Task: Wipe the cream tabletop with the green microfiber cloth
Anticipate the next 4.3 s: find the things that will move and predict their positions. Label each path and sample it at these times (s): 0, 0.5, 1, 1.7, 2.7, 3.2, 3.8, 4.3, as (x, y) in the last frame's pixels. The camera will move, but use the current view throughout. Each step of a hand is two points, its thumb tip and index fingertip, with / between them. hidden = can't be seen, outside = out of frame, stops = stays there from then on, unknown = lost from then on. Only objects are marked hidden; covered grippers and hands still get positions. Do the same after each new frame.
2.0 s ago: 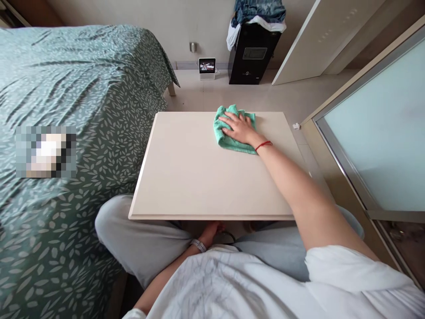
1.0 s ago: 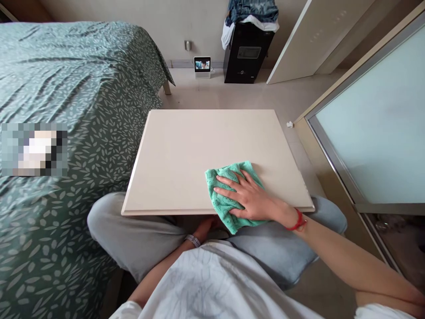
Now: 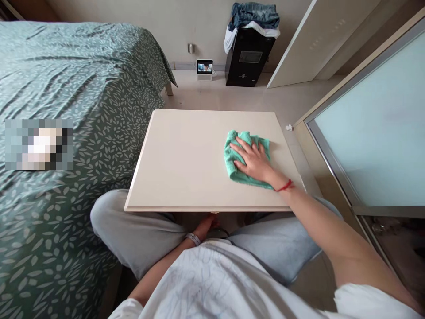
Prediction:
green microfiber cloth: (247, 159) (254, 169) (251, 125) (271, 198) (266, 133) (286, 201) (268, 123) (278, 154)
right hand: (233, 161)/(227, 144) (241, 173)/(231, 158) (239, 122)/(238, 113) (255, 191)/(256, 173) (254, 128)/(259, 117) (270, 199)/(269, 178) (259, 115)/(264, 110) (267, 149)/(270, 135)

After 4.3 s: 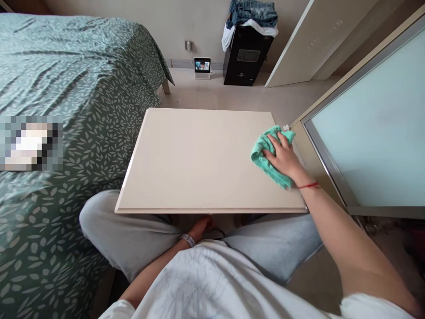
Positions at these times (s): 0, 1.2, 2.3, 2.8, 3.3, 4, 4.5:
green microfiber cloth: (274, 155) (244, 124) (229, 122) (225, 144) (216, 172) (206, 128) (202, 191)
right hand: (263, 149)/(266, 136) (230, 119)/(234, 107) (212, 119)/(215, 110) (208, 147)/(208, 130) (199, 183)/(191, 162) (189, 130)/(190, 116) (185, 207)/(175, 183)

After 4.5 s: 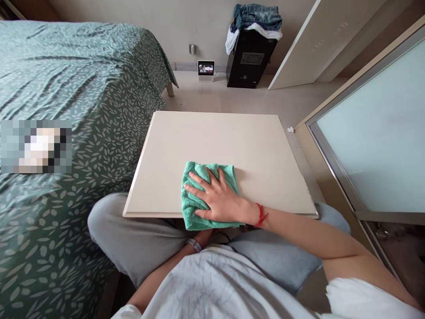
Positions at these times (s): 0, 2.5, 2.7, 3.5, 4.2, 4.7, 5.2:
green microfiber cloth: (209, 194) (192, 187) (193, 203) (184, 134) (177, 159) (176, 130) (171, 198)
right hand: (193, 211)/(182, 185) (182, 203)/(165, 184) (187, 226)/(165, 216) (171, 140)/(167, 126) (165, 165)/(154, 153) (165, 132)/(162, 121) (163, 212)/(143, 205)

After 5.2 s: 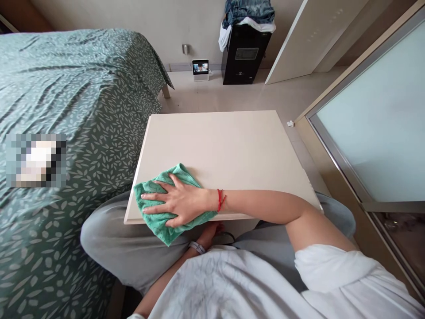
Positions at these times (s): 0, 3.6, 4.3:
green microfiber cloth: (172, 202) (185, 186) (214, 128)
right hand: (164, 217)/(144, 211) (179, 198)/(160, 188) (203, 131)/(196, 119)

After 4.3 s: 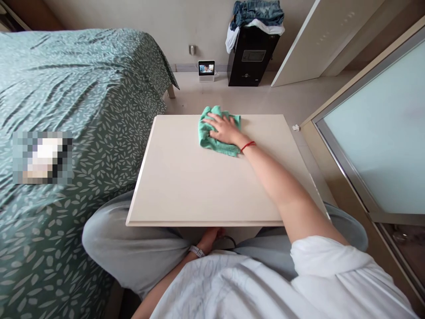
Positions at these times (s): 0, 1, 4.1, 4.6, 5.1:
green microfiber cloth: (219, 131) (219, 180) (251, 129) (255, 159) (262, 183)
right hand: (208, 134)/(201, 121) (216, 189)/(193, 180) (238, 126)/(236, 116) (242, 161)/(235, 145) (247, 186)/(235, 170)

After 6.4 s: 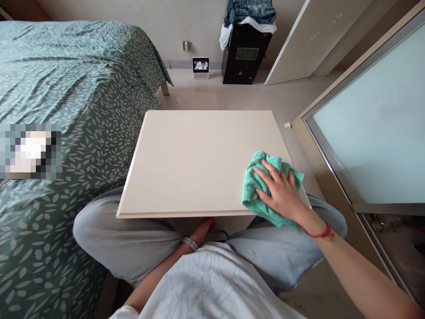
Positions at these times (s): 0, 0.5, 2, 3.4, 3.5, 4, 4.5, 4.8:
green microfiber cloth: (270, 189) (257, 121) (262, 124) (244, 135) (242, 127) (241, 143) (238, 183) (230, 136)
right hand: (255, 186)/(249, 165) (246, 114)/(249, 107) (251, 119)/(259, 110) (229, 131)/(229, 120) (227, 122)/(228, 112) (226, 141)/(225, 128) (224, 186)/(214, 168) (217, 133)/(216, 121)

